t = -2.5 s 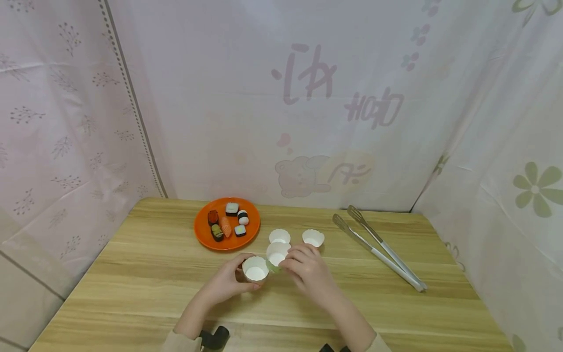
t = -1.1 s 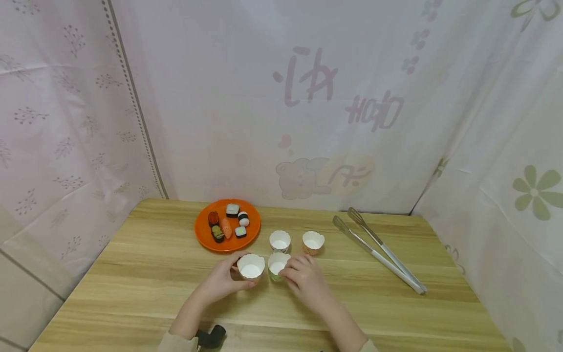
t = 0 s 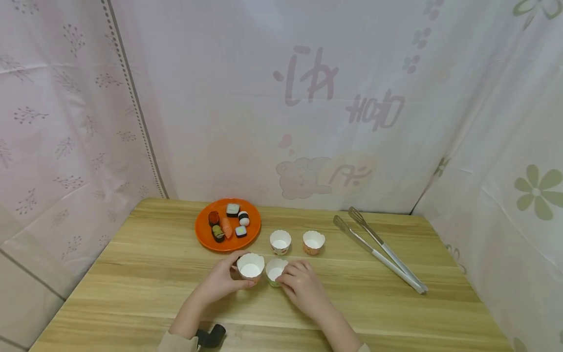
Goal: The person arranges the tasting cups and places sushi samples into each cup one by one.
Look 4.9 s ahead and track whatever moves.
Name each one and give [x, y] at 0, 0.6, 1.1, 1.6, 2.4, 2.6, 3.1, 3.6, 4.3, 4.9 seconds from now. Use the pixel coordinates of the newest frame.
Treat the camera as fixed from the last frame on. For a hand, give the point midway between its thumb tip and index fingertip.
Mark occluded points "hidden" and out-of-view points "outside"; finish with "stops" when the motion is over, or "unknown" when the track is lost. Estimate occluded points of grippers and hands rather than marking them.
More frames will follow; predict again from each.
right hand: [287, 282] [287, 282] [287, 282] [288, 279] [285, 271] [283, 271] [276, 273] [270, 279] stops

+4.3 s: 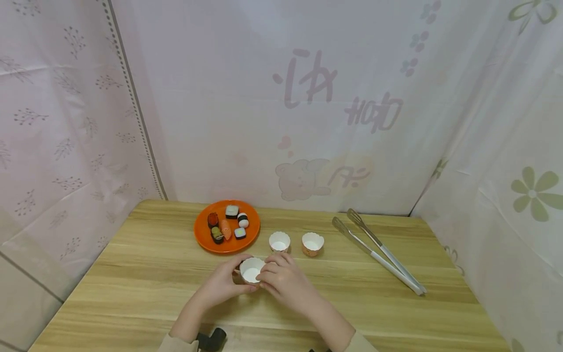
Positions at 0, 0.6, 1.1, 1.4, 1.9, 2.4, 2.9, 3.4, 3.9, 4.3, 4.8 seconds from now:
green paper cup: [252, 271] [252, 270] [253, 271] [253, 271] [253, 271] [253, 270] [256, 269] [257, 267] [266, 260] [277, 259] [287, 257]
right hand: [268, 284] [269, 284] [269, 283] [269, 283] [269, 283] [269, 283] [271, 280] [273, 278] [280, 272] [291, 269] [301, 268]

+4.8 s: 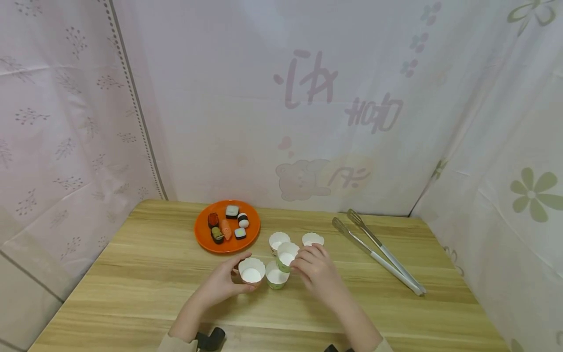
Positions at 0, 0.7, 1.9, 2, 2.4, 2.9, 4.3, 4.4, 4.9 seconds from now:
green paper cup: [288, 257] [303, 260] [312, 268] stops
right hand: [301, 268] [313, 270] [321, 278] [321, 278] [320, 280] [319, 280] [318, 272] [317, 271] [311, 268]

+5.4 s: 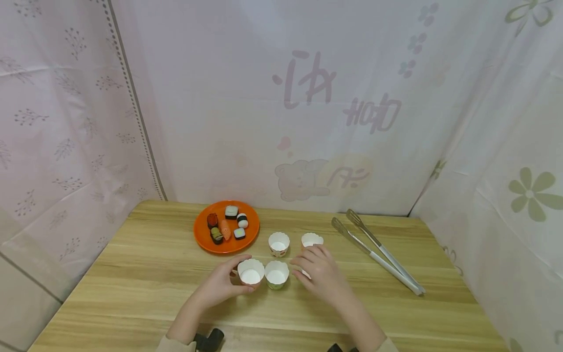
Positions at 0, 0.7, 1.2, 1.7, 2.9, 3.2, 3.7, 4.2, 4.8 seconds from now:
pale pink paper cup: [251, 272] [251, 272] [251, 272] [252, 274] [253, 274] [253, 274] [255, 273] [256, 271] [262, 269]
right hand: [301, 268] [278, 276] [270, 283] [268, 285] [269, 287] [269, 286] [270, 286] [271, 285] [276, 284]

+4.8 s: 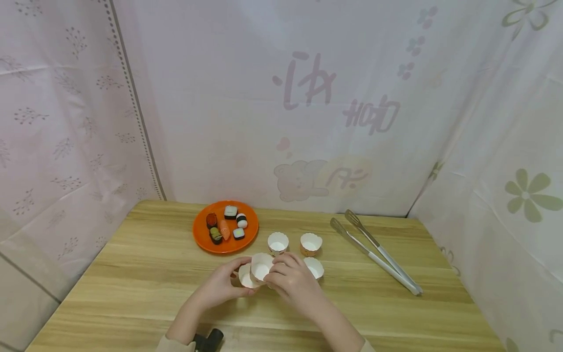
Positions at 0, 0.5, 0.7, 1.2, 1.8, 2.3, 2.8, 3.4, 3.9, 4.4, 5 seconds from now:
pale pink paper cup: [262, 269] [267, 273] [270, 275] [273, 281] [273, 295] [274, 300] [275, 304] stops
right hand: [275, 283] [280, 287] [282, 289] [285, 297] [287, 308] [290, 315] [291, 320] [288, 322] [289, 323] [289, 322] [290, 305]

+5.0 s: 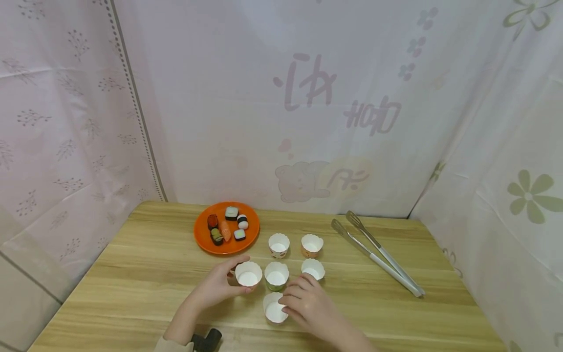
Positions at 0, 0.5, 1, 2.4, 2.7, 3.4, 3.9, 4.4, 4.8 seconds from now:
salmon pink paper cup: [249, 275] [250, 276] [252, 276] [257, 279] [257, 280] [263, 279] [274, 278] [288, 280] [298, 282]
left hand: [261, 273] [262, 274] [264, 274] [270, 276] [271, 277] [263, 272] [251, 262] [229, 250] [214, 245]
right hand: [290, 306] [285, 291] [278, 283] [276, 289] [278, 290] [282, 288] [292, 289] [305, 290] [315, 295]

